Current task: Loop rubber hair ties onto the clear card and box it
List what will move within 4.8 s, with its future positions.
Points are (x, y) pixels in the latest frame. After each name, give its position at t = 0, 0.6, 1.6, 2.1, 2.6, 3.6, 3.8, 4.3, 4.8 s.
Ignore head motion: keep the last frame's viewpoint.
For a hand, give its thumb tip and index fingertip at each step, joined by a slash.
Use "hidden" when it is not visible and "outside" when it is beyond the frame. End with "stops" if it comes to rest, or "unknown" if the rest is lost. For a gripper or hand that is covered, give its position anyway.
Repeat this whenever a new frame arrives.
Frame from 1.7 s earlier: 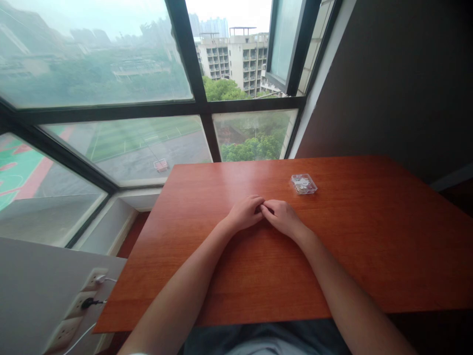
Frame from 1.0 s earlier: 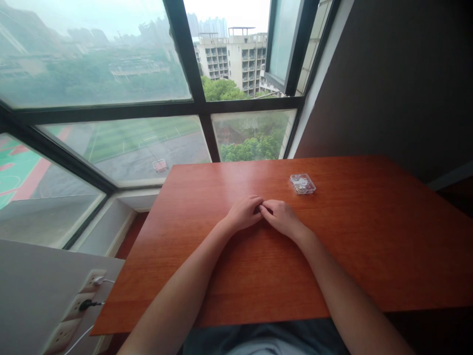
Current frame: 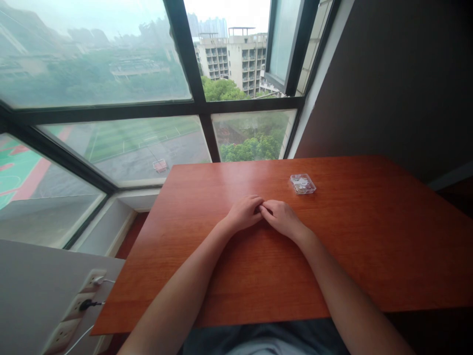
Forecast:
clear plastic box base: (302, 186) (302, 186) (301, 186) (276, 190) (256, 197) (264, 204) stops
clear box lid with white label: (302, 181) (302, 181) (301, 181) (276, 185) (256, 194) (265, 201) stops
left hand: (262, 212)/(261, 212) (262, 212)/(261, 212) (264, 212)/(266, 210) (262, 206)/(263, 203) (259, 207)/(256, 185) (259, 215)/(262, 189) stops
right hand: (262, 208)/(262, 215) (262, 208)/(262, 215) (292, 196)/(297, 182) (278, 200)/(274, 191) (264, 210)/(254, 203) (259, 212)/(263, 193) (258, 212)/(262, 193) (259, 214)/(260, 192) (259, 209)/(261, 195)

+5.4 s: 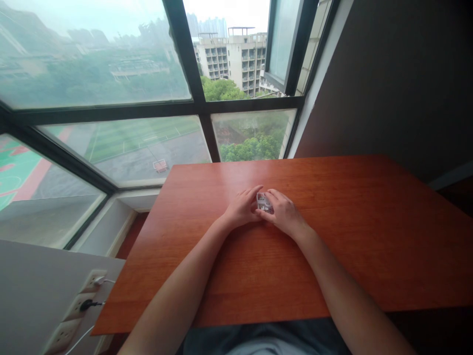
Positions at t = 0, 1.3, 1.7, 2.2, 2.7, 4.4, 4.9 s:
clear plastic box base: (264, 203) (262, 207) (242, 202) (247, 203) (249, 201) (211, 182) (243, 193)
bunch of colorful rubber hair ties: hidden (262, 210) (243, 203) (248, 204) (249, 202) (211, 195) (211, 195)
left hand: (261, 216)/(264, 188) (261, 219)/(261, 188) (241, 213)/(243, 190) (243, 212)/(247, 184) (249, 213)/(252, 187) (217, 182)/(207, 166) (245, 201)/(243, 185)
right hand: (259, 211)/(261, 196) (264, 202)/(265, 193) (265, 206)/(268, 193) (261, 214)/(260, 198) (260, 217)/(260, 202) (260, 215)/(259, 199) (265, 203)/(267, 191)

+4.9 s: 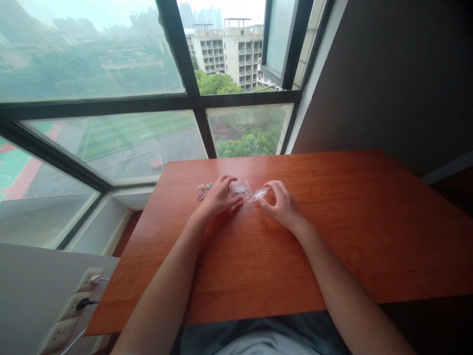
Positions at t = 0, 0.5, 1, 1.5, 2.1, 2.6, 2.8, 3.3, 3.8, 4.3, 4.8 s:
clear plastic box base: (239, 189) (238, 190) (237, 187) (237, 188) (237, 188) (232, 189) stops
clear box lid with white label: (258, 195) (257, 193) (257, 190) (256, 188) (256, 187) (250, 189) stops
left hand: (241, 198)/(239, 182) (239, 195)/(243, 182) (251, 200)/(252, 199) (250, 198)/(252, 198) (217, 199)/(213, 189) (213, 185)/(214, 183) (225, 185)/(227, 184) (262, 209)/(266, 207) (263, 215)/(277, 204) (269, 220)/(284, 210) (272, 218)/(283, 213)
right hand: (261, 200)/(263, 187) (269, 199)/(264, 187) (265, 200)/(261, 199) (263, 203)/(256, 195) (265, 202)/(258, 196) (266, 202)/(257, 194) (262, 203)/(254, 199) (267, 203)/(262, 206) (263, 209)/(259, 204) stops

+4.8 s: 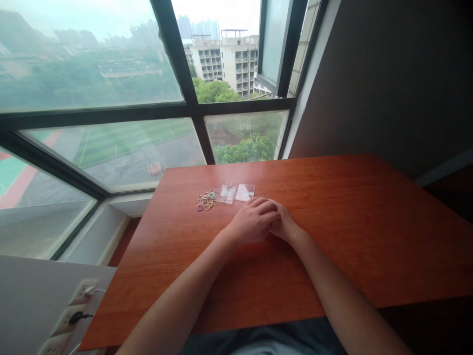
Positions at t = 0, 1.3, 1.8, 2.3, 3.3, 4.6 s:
left hand: (270, 224)/(281, 218) (272, 221)/(283, 217) (273, 222)/(286, 216) (273, 220)/(280, 220) (270, 217)/(278, 217) (204, 190)/(201, 192)

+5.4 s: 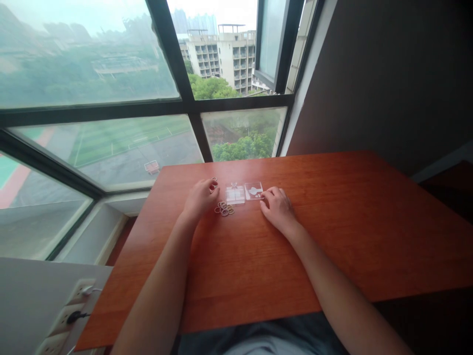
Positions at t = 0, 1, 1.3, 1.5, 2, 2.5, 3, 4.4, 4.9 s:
clear plastic box base: (235, 194) (233, 189) (188, 176) (194, 181) (220, 186) (232, 195) (234, 190) (234, 194) (235, 195)
clear box lid with white label: (254, 191) (257, 193) (256, 193) (257, 193) (257, 193) (257, 194) (251, 203) (253, 197) (252, 198)
bunch of colorful rubber hair ties: (224, 208) (224, 208) (224, 208) (224, 208) (224, 208) (224, 208) (224, 208) (231, 218) (248, 222)
left hand: (219, 189)/(218, 187) (231, 196)/(233, 196) (190, 184)/(193, 180) (189, 189)/(194, 186) (210, 193)/(216, 196) (218, 204)/(222, 204) (226, 199)/(230, 201) (224, 214)/(222, 213) (233, 200)/(233, 198)

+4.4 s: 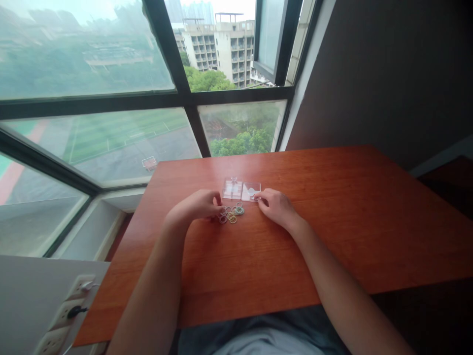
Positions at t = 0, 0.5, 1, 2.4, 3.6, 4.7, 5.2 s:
bunch of colorful rubber hair ties: (230, 213) (246, 217) stops
left hand: (222, 209)/(220, 208) (231, 195)/(231, 193) (231, 200)/(229, 204) (241, 217)/(242, 215) (244, 224)/(245, 221) (228, 195)/(225, 184) (230, 196)/(228, 187)
right hand: (260, 201)/(255, 200) (262, 199)/(256, 200) (263, 199)/(258, 200) (253, 211)/(252, 212) (257, 216)/(253, 214) (264, 199)/(260, 191) (266, 197)/(265, 197)

